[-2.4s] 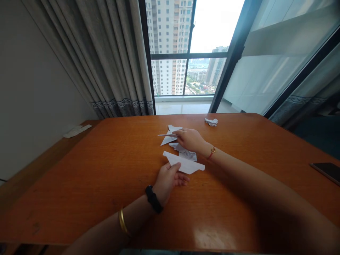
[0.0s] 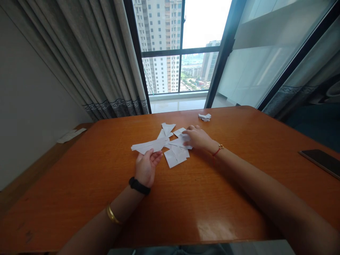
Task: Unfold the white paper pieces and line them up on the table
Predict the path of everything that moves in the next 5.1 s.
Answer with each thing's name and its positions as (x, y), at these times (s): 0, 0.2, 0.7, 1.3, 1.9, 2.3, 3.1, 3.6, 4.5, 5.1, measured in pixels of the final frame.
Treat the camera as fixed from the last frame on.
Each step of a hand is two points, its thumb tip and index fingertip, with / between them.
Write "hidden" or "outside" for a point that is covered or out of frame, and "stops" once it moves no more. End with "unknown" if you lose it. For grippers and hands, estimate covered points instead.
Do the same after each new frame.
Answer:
white folded paper boat: (149, 147) (149, 146) (144, 145) (157, 148) (149, 147) (155, 152) (179, 176) (185, 172) (187, 160) (208, 126)
white folded paper boat: (180, 142) (179, 142) (179, 140) (168, 138) (150, 141) (154, 147) hidden hidden hidden hidden
white folded paper boat: hidden hidden (173, 150) (173, 150) (183, 143) (183, 158) hidden hidden hidden hidden
left hand: (153, 150)/(151, 147) (153, 150)/(150, 147) (149, 148)/(145, 148) (166, 153)/(161, 147) (156, 146)/(153, 141) (164, 154)/(159, 140) (184, 184)/(181, 172) (179, 177)/(176, 178) (173, 160)/(174, 161) (172, 163)/(174, 157)
right hand: (182, 143)/(183, 136) (183, 142)/(183, 138) (181, 142)/(184, 140) (172, 138)/(176, 138) (176, 135)/(178, 133) (167, 150)/(170, 151) (189, 175)/(188, 175) (187, 174)/(187, 174) (198, 149)/(200, 153) (213, 126)/(216, 123)

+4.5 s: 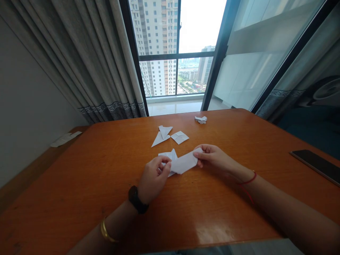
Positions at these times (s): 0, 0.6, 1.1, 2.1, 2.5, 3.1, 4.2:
white folded paper boat: (184, 163) (205, 129) stops
white folded paper square: (180, 137) (180, 137) (180, 137) (182, 140) (176, 167) (175, 161) (150, 149)
white folded paper square: (165, 157) (165, 157) (165, 159) (159, 157) (165, 158) (164, 156) (173, 132)
left hand: (171, 163)/(172, 164) (170, 166)/(172, 160) (170, 166)/(170, 164) (157, 150)/(153, 153) (166, 158)/(164, 159) (166, 154)/(174, 152) (149, 152)/(149, 146)
right hand: (195, 152)/(197, 155) (210, 129)/(213, 126) (213, 123)/(218, 119) (188, 142)/(188, 144) (190, 161)/(182, 162) (188, 159)/(179, 157) (175, 138)/(179, 140)

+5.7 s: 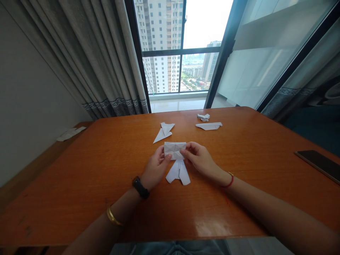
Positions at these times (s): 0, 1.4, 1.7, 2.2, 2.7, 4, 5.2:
white folded paper square: (175, 150) (171, 151) (170, 151) (170, 149) (206, 137) (218, 138) (218, 138)
white paper airplane: (178, 172) (178, 172) (178, 172) (178, 172) (178, 172) (178, 172) (196, 142)
white paper airplane: (167, 128) (167, 128) (167, 128) (167, 128) (167, 128) (167, 128) (168, 143)
white paper airplane: (161, 135) (161, 135) (161, 135) (161, 135) (161, 135) (161, 135) (163, 160)
left hand: (172, 154)/(171, 147) (168, 152)/(167, 152) (168, 154)/(167, 150) (167, 154)/(169, 154) (173, 157)/(173, 156) (172, 156)/(170, 159) (164, 144)/(163, 144)
right hand: (181, 150)/(182, 152) (176, 150)/(177, 153) (176, 151)/(179, 155) (175, 153)/(174, 148) (204, 134)/(210, 140) (184, 175)/(175, 152) (200, 147)/(199, 147)

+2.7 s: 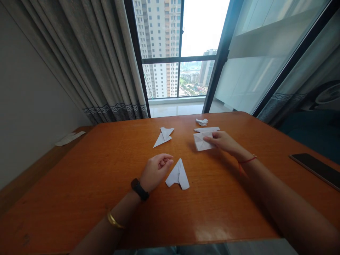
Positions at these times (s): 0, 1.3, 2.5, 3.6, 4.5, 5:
white folded paper square: (204, 142) (216, 142) stops
white paper airplane: (178, 175) (178, 175) (195, 146) (182, 158) (188, 153) (187, 154)
white paper airplane: (166, 132) (166, 132) (168, 148) (175, 157) (184, 150) (183, 150)
white paper airplane: (161, 140) (161, 140) (164, 164) (160, 162) stops
left hand: (173, 161)/(173, 160) (172, 161)/(170, 163) (164, 149)/(163, 148) (179, 161)/(183, 159) (186, 172)/(187, 163) (183, 170)/(186, 170)
right hand: (203, 139)/(209, 144) (184, 180)/(175, 157) (199, 152)/(198, 152) (185, 158)/(190, 158) (188, 155)/(191, 157) (185, 159)/(187, 159)

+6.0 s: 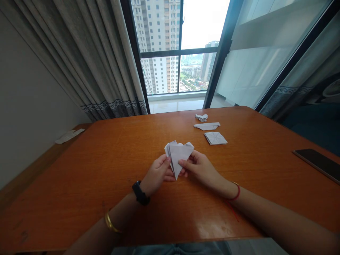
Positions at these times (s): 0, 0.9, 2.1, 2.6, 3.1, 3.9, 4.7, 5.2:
white paper airplane: (180, 157) (177, 157) (181, 150) (186, 157) (185, 158) (189, 160) (213, 155) (227, 152)
left hand: (174, 156)/(177, 159) (176, 164)/(177, 164) (177, 162)/(173, 162) (177, 167)/(176, 156) (176, 167)/(177, 155) (179, 163)/(176, 163) (180, 168)/(182, 168) (168, 166)/(166, 170)
right hand: (178, 162)/(180, 160) (180, 161)/(181, 162) (187, 152)/(190, 152) (188, 156)/(190, 156) (186, 157)/(187, 159) (189, 155)/(195, 157) unknown

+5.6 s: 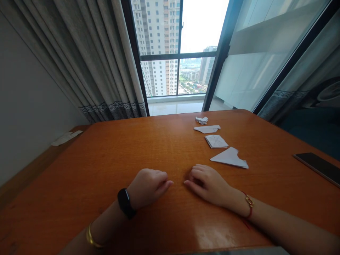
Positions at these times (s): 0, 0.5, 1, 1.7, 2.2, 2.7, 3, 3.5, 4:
left hand: (170, 183)/(161, 188) (172, 188)/(162, 193) (172, 192)/(162, 196) (172, 192)/(164, 196) stops
right hand: (186, 183)/(193, 187) (181, 192)/(183, 193) (182, 198)/(183, 198) stops

